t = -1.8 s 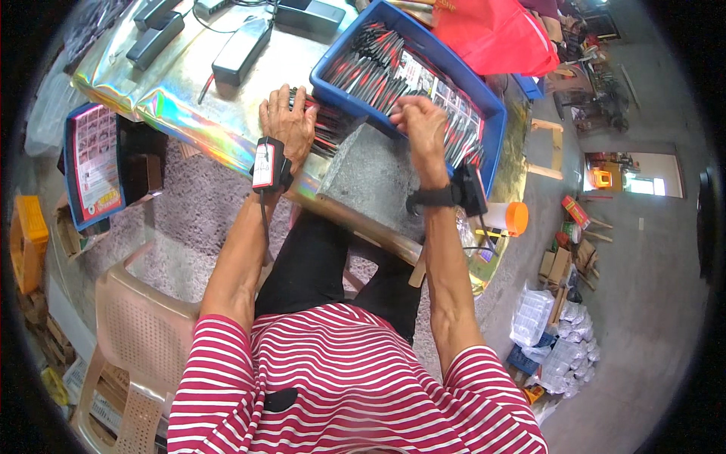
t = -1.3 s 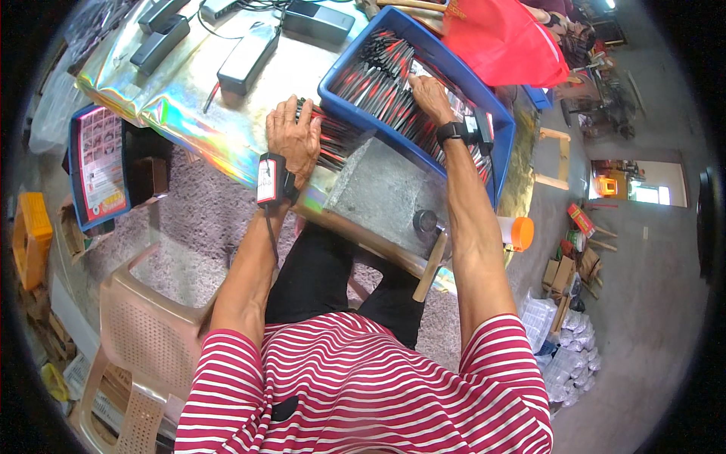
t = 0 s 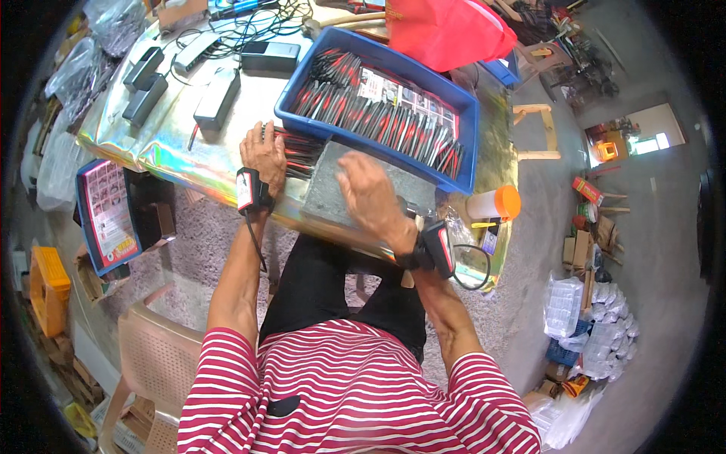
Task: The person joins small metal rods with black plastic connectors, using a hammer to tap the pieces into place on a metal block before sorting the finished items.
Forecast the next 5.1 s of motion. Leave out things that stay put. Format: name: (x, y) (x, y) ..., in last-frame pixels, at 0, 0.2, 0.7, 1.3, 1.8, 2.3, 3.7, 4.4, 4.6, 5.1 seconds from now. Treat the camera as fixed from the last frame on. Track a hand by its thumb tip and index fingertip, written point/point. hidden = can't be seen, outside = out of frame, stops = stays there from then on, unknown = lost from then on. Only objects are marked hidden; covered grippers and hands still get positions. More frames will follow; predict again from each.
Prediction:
red and black rod: hidden hidden hidden hidden hidden hidden (299, 152) (294, 152) (296, 149) (281, 159)
left hand: (279, 137)/(269, 122) (279, 135)/(271, 120) (278, 138)/(269, 124) (279, 142)/(271, 124) (278, 142)/(270, 124) (283, 141)/(275, 123) (266, 131)/(258, 117) (249, 148)/(243, 134) (274, 158)/(277, 161) (262, 167)/(262, 169)
right hand: (342, 175)/(345, 162) (360, 194)/(363, 181) (405, 83)/(403, 84) (394, 81)/(398, 78) (394, 82)/(398, 77) (396, 81)/(399, 73) (295, 159)/(304, 159) (289, 151)/(293, 152) (293, 149)/(298, 149) (297, 143)/(300, 141)

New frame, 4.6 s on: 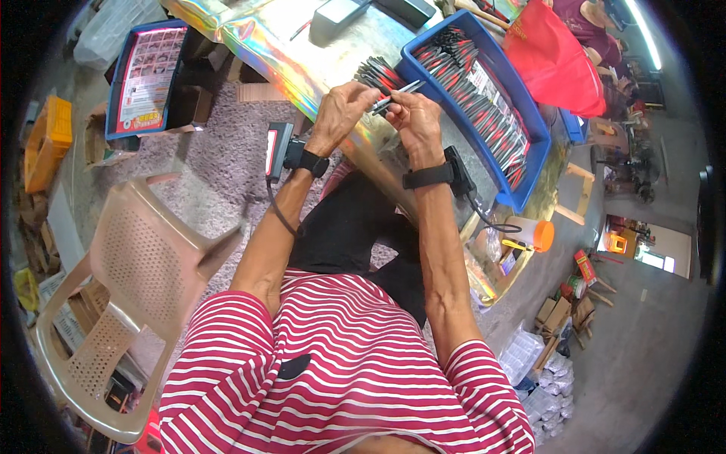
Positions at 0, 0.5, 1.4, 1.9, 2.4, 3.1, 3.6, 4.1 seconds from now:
red and black rod: (398, 94) (384, 95) (395, 114) (401, 126) (451, 176) (450, 198) (441, 193) (425, 182)
red and black rod: (403, 94) (396, 94) (384, 93) hidden hidden hidden hidden hidden
left hand: (375, 92)/(372, 96) (360, 93)/(357, 95) (364, 109)/(366, 104) (380, 129)/(382, 121) (432, 211)/(433, 202) (443, 232)/(443, 225) (444, 220)/(442, 214) (429, 209)/(429, 202)
right hand: (395, 93)/(399, 95) (410, 89)/(412, 89) (396, 85)/(401, 88) (408, 128)/(415, 130) (433, 183)/(439, 196) (483, 244)/(481, 246) (481, 245)/(478, 246) (492, 237)/(489, 236)

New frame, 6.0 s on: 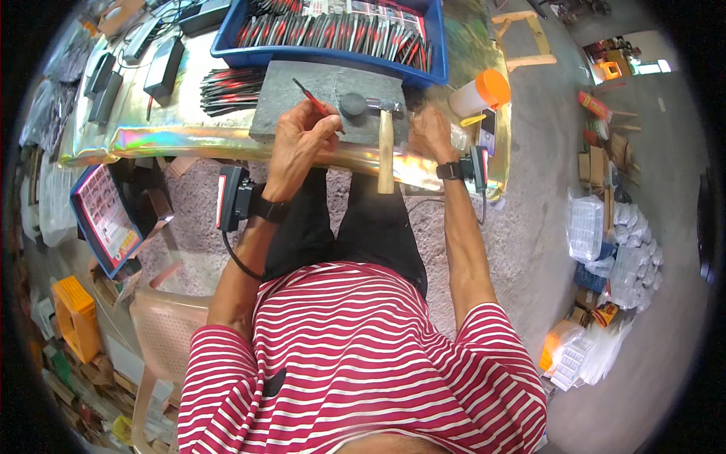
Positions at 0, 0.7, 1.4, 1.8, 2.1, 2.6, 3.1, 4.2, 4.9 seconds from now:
red and black rod: (318, 104) (324, 97) (325, 106) (323, 109) (320, 110) (311, 96) (331, 86) (343, 83) (369, 94)
small metal pin: hidden (371, 106) (357, 108) (355, 107) (355, 104) (351, 113) (352, 125) hidden hidden
left hand: (336, 116)/(338, 116) (341, 99)/(346, 100) (333, 105)/(344, 103) (334, 103)/(344, 103) (334, 103)/(343, 103) (337, 100)/(332, 96) (345, 95)/(343, 92) (350, 95)/(349, 91) (357, 106)/(361, 97)
right hand: (414, 119)/(421, 120) (380, 104)/(379, 102) (372, 104)/(368, 102) (371, 100)/(368, 104) (368, 100)/(367, 104) (364, 113)/(359, 111) (376, 121)/(371, 109) (384, 150)/(390, 168) (400, 138)/(387, 147)

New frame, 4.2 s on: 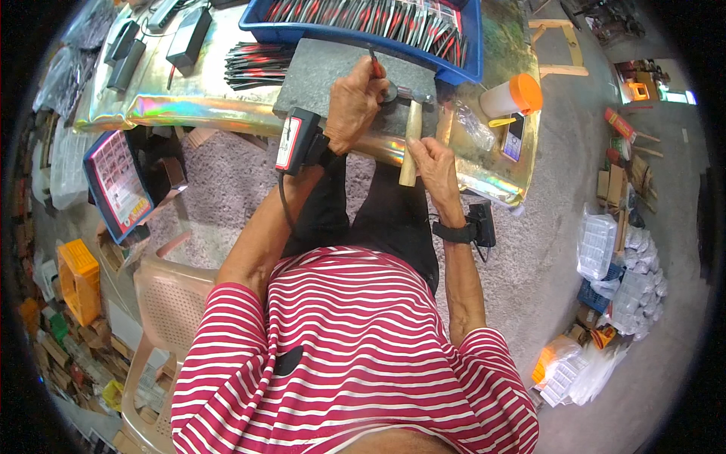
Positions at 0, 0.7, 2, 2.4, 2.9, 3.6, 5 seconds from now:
wooden-handled hammer: (413, 134) (426, 132) (592, 92) (473, 112) (427, 124) (416, 136) (430, 133)
red and black rod: (375, 68) (401, 82) (403, 80) (405, 80) (379, 45) hidden hidden
left hand: (382, 81)/(381, 77) (388, 93)/(393, 84) (393, 92)/(394, 86) (392, 90)/(392, 85) (383, 59)/(383, 55) (364, 26)/(356, 23) (255, 93)/(256, 82)
right hand: (410, 141)/(414, 160) (428, 131)/(414, 139) (532, 132)/(532, 113) (470, 136)/(469, 141) (429, 124)/(416, 135) (407, 142)/(422, 153) (452, 106)/(459, 107)

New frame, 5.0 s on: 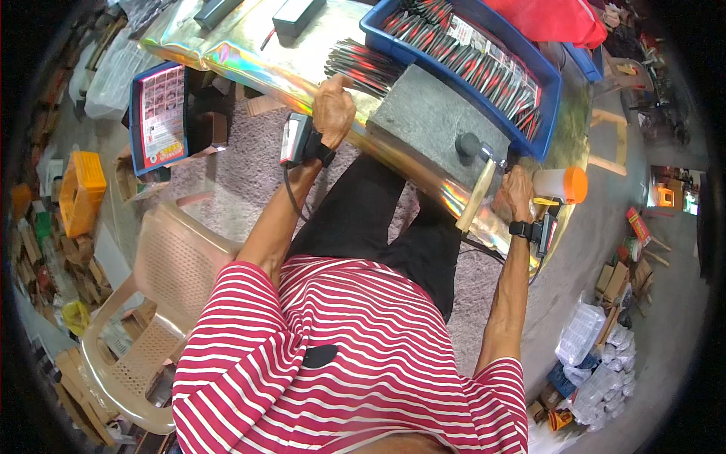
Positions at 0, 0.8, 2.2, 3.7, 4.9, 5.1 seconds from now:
red and black rod: hidden hidden (456, 149) (457, 124) (469, 115) (470, 117)
left hand: (344, 92)/(348, 82) (362, 86)/(366, 82) (454, 157)/(462, 144) (460, 155)/(459, 137) (473, 132)/(473, 129) (472, 133)/(471, 130)
right hand: (506, 171)/(511, 173) (508, 178)/(508, 181) (479, 172)/(477, 159) (475, 175)/(482, 165) (493, 186)/(497, 177) (489, 197)/(491, 193)

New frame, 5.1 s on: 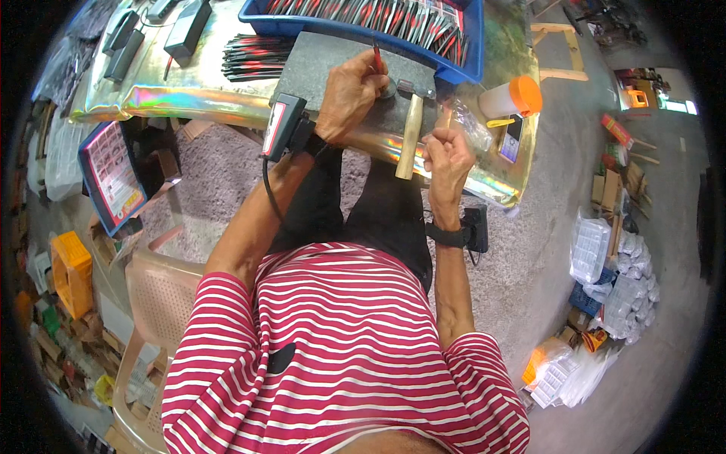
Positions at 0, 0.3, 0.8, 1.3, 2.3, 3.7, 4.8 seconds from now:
wooden-handled hammer: (412, 128) (412, 128) (413, 128) (432, 126) (457, 104) (411, 130) (411, 130)
red and black rod: (378, 61) (375, 61) (382, 63) (400, 78) (410, 77) hidden hidden
left hand: (386, 77)/(384, 74) (383, 76)/(384, 74) (384, 78)/(384, 74) (387, 89)/(392, 82) (395, 90)/(396, 84) (354, 18)/(353, 3) (241, 96)/(243, 87)
right hand: (430, 136)/(432, 131) (418, 140)/(416, 143) (413, 138)/(410, 153) (437, 133)/(425, 140) (475, 135)/(485, 128) (449, 120)/(445, 133) (449, 109)/(453, 119)

